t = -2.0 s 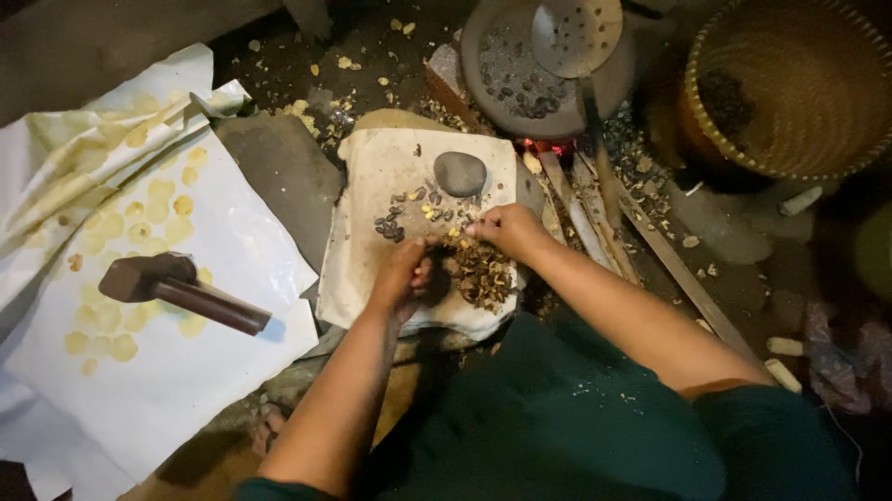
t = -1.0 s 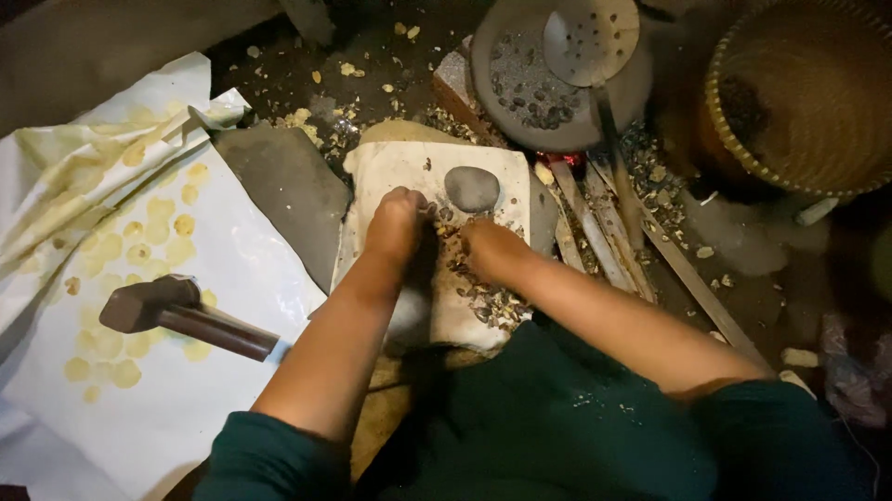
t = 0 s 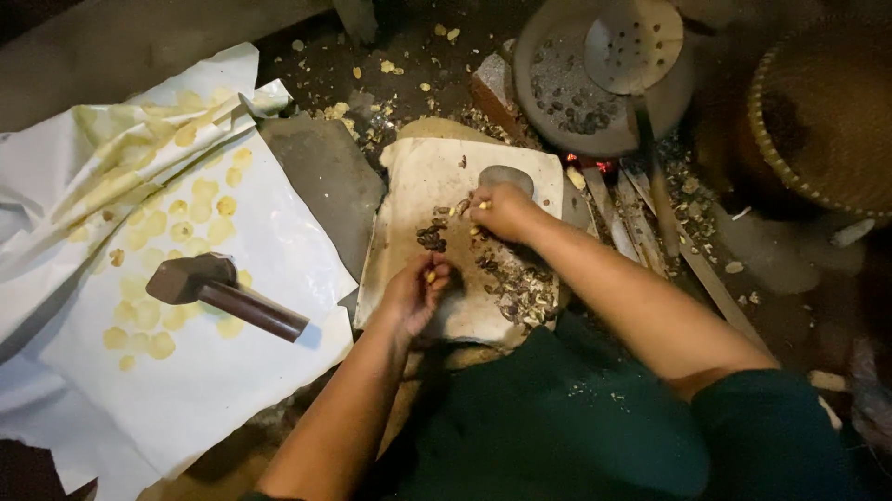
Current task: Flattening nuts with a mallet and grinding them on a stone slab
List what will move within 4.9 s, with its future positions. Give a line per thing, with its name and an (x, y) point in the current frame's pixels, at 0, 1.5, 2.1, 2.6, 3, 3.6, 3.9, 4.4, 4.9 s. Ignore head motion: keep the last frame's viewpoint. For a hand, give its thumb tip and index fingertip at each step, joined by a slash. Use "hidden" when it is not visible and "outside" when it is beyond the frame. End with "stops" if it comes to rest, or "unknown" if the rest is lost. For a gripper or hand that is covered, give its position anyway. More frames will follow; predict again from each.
dark square-headed mallet: (206, 287) (206, 287) (241, 264) (315, 172) (288, 139) (289, 162) (269, 132) (250, 120) (274, 173)
handful of yellow shelled kernels: (431, 277) (306, 263) (201, 270) (114, 275) stops
left hand: (426, 252)/(442, 258) (332, 225)/(340, 237) (193, 240)/(191, 230) (250, 197)/(252, 194) (249, 184)/(241, 164) (200, 258)/(189, 248) (203, 250)/(195, 247) (278, 215)/(275, 210) (183, 259)/(172, 255)
right hand: (470, 219)/(471, 213) (373, 266)/(364, 256) (230, 292)/(251, 267) (297, 207)/(328, 186) (283, 176)/(307, 160) (272, 181)/(305, 150) (262, 174)/(293, 149) (231, 186)/(258, 171) (263, 205)/(294, 179)

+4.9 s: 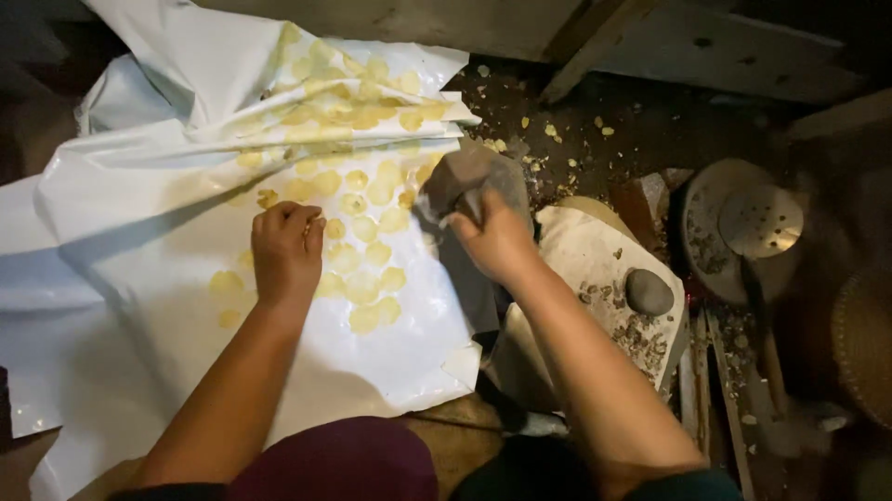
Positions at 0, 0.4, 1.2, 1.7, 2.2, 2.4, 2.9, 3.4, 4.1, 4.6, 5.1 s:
dark square-headed mallet: (460, 192) (456, 216) (440, 212) (459, 213) (445, 268) (447, 248) (430, 254) (467, 278) (481, 232) (482, 231) (521, 236)
handful of yellow shelled kernels: (305, 223) (305, 223) (305, 223) (305, 223) (300, 228) (297, 231) (290, 238) (316, 260) stops
left hand: (326, 221)/(320, 213) (345, 228)/(340, 228) (319, 227)/(321, 222) (403, 260)/(408, 236) (343, 236)/(337, 214) (331, 232)/(313, 212) (309, 229)/(305, 223) (398, 223)/(403, 216) (339, 210)/(335, 208) (344, 237)/(349, 233) (438, 241)/(433, 210)
right hand: (453, 220)/(476, 206) (448, 246)/(474, 233) (439, 245)/(462, 238) (453, 250)/(477, 245) (440, 295)/(464, 283) (443, 273)/(467, 264) (429, 283)/(454, 270) (456, 300)/(480, 292) (469, 256)/(500, 249) (474, 259)/(496, 259) (491, 272)/(511, 273)

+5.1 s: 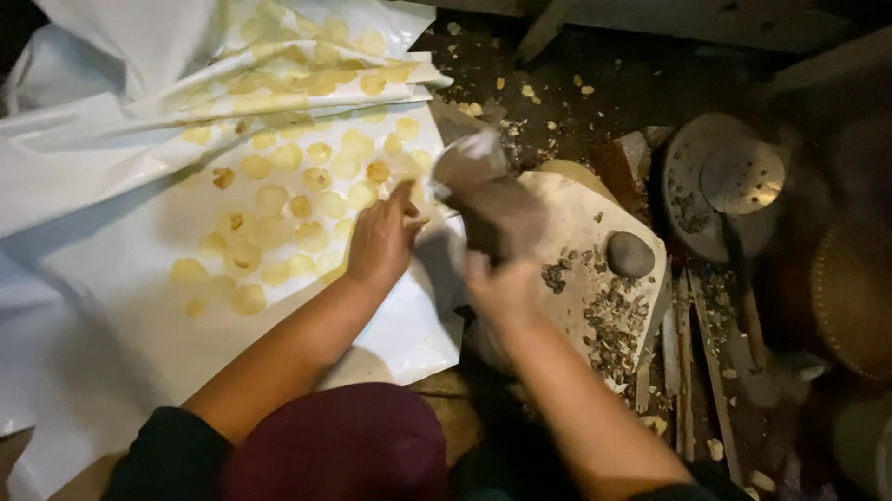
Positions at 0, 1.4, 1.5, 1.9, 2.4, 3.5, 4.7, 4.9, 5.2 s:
dark square-headed mallet: (493, 212) (473, 253) (475, 249) (497, 235) (475, 254) (495, 198) (441, 216) (477, 201) (421, 250)
white plastic sheet with yellow discs: (220, 203) (220, 203) (220, 203) (220, 203) (220, 203) (208, 205) (192, 210) stops
left hand: (410, 220)/(402, 187) (363, 221)/(361, 211) (299, 227)/(281, 209) (252, 244)/(227, 224) (289, 242)/(296, 232) (346, 213)/(310, 164) (384, 260)/(380, 256) (396, 252)/(392, 243) (345, 234)/(339, 209)
right hand: (464, 249)/(486, 250) (452, 274)/(486, 270) (455, 274)/(493, 265) (473, 261)/(498, 267) (461, 274)/(485, 279) (476, 230)/(500, 229) (438, 242)/(461, 242) (458, 232)/(481, 251) (423, 282)/(448, 270)

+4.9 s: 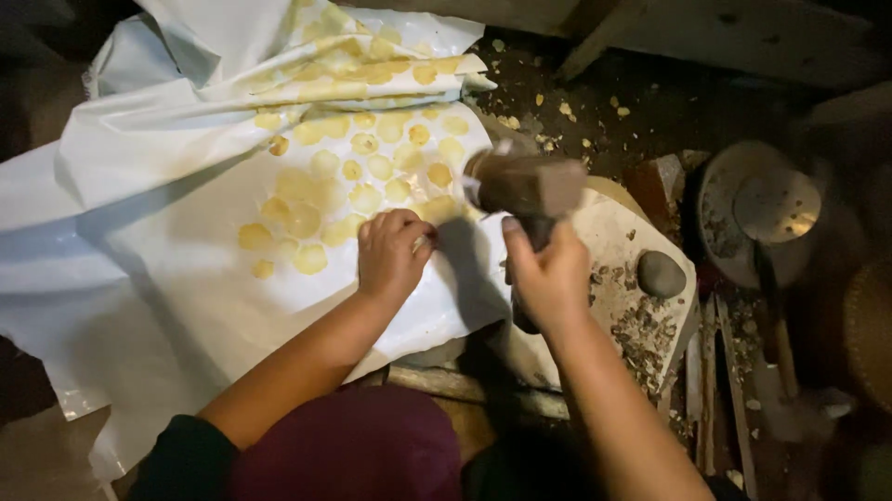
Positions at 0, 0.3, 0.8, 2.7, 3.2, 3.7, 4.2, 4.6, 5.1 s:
dark square-headed mallet: (528, 195) (464, 243) (492, 211) (636, 284) stops
perforated metal ladle: (776, 206) (776, 206) (776, 206) (871, 232) (844, 261) (855, 277) (831, 254) (790, 243) (819, 253)
left hand: (434, 246)/(430, 237) (389, 224)/(387, 200) (372, 212)/(335, 170) unknown
right hand: (500, 228)/(519, 249) (456, 277)/(480, 269) (474, 254)/(500, 250) (804, 346)/(822, 329) (796, 349)/(779, 340) (809, 382)/(826, 357) (777, 384)/(788, 359) (747, 379)/(757, 355) (637, 366)/(632, 349)

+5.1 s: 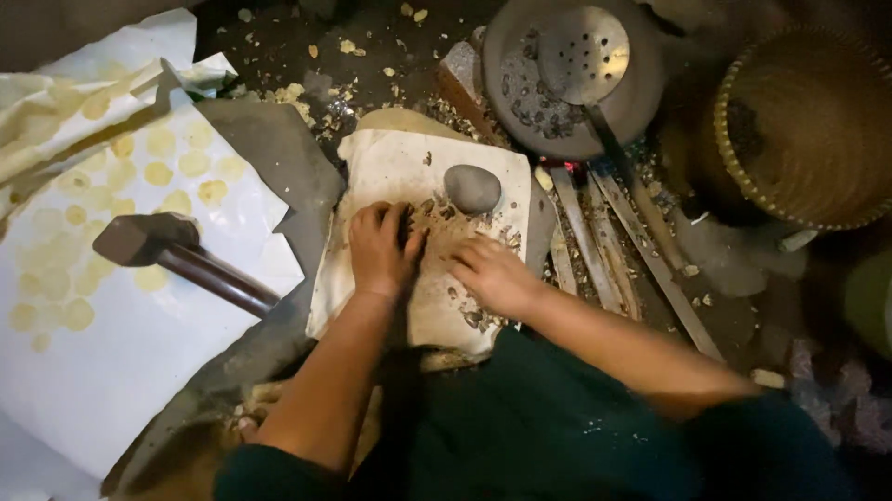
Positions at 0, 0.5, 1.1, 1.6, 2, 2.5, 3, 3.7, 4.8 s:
round grey stone: (472, 188) (480, 223) (481, 225) (461, 208) (492, 226) (504, 228) (466, 230) (446, 241) (460, 230)
left hand: (424, 235)/(407, 205) (443, 249)/(430, 235) (427, 243)/(421, 231) (436, 246)/(427, 229) (433, 245)/(425, 224) (447, 244)/(447, 242) (429, 246)/(426, 234) (422, 246)/(418, 235) (419, 251)/(420, 239)
right hand: (456, 283)/(451, 267) (473, 240)/(472, 205) (473, 238)/(481, 211) (458, 230)/(456, 195) (486, 247)/(491, 214) (499, 248)/(505, 215) (461, 243)/(456, 210) (445, 260)/(439, 226) (457, 247)/(461, 218)

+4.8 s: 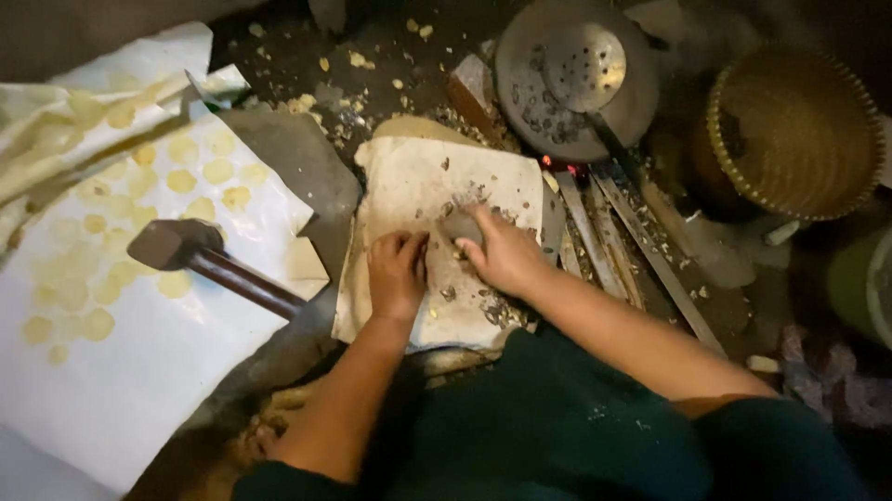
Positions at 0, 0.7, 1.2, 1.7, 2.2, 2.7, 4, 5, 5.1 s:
round grey stone: (463, 228) (455, 237) (456, 232) (449, 235) (455, 228) (447, 229) (464, 218) (442, 230) (452, 224)
right hand: (464, 243)/(467, 214) (458, 251)/(449, 218) (461, 248)/(463, 225) (452, 252)/(449, 220) (452, 245)/(466, 224) (451, 247)/(448, 214) (466, 233)/(473, 206) (446, 253)/(452, 228) (455, 240)/(453, 210)

